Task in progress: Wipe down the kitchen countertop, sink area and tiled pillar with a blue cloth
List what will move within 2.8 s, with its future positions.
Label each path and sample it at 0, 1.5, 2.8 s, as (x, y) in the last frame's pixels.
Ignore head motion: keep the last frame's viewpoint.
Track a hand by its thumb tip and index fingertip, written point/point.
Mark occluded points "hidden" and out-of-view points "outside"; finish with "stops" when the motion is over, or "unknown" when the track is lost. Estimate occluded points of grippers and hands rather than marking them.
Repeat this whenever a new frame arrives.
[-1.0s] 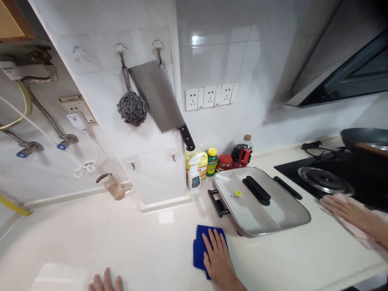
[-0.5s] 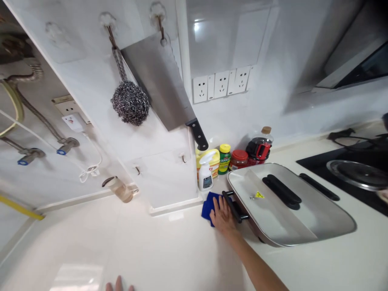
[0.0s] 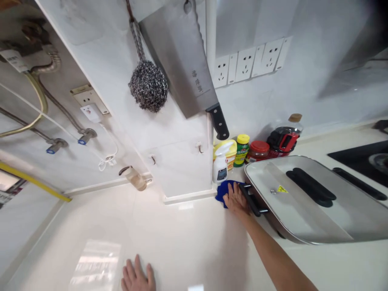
blue cloth: (228, 193) outside outside
right hand: (228, 195)/(231, 184) outside outside

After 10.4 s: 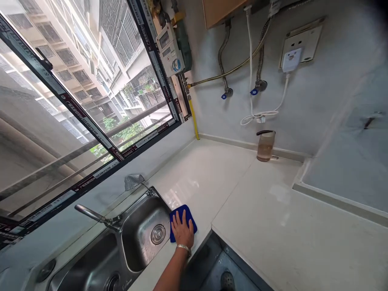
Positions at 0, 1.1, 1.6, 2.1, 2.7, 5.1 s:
blue cloth: (182, 222) (162, 181) (157, 177) (178, 174) (249, 213) (309, 257)
left hand: (188, 222)/(184, 211) (168, 178)/(163, 175) (162, 172)/(158, 171) (184, 169)/(179, 169) (260, 223)/(263, 210) (250, 215)/(249, 204)

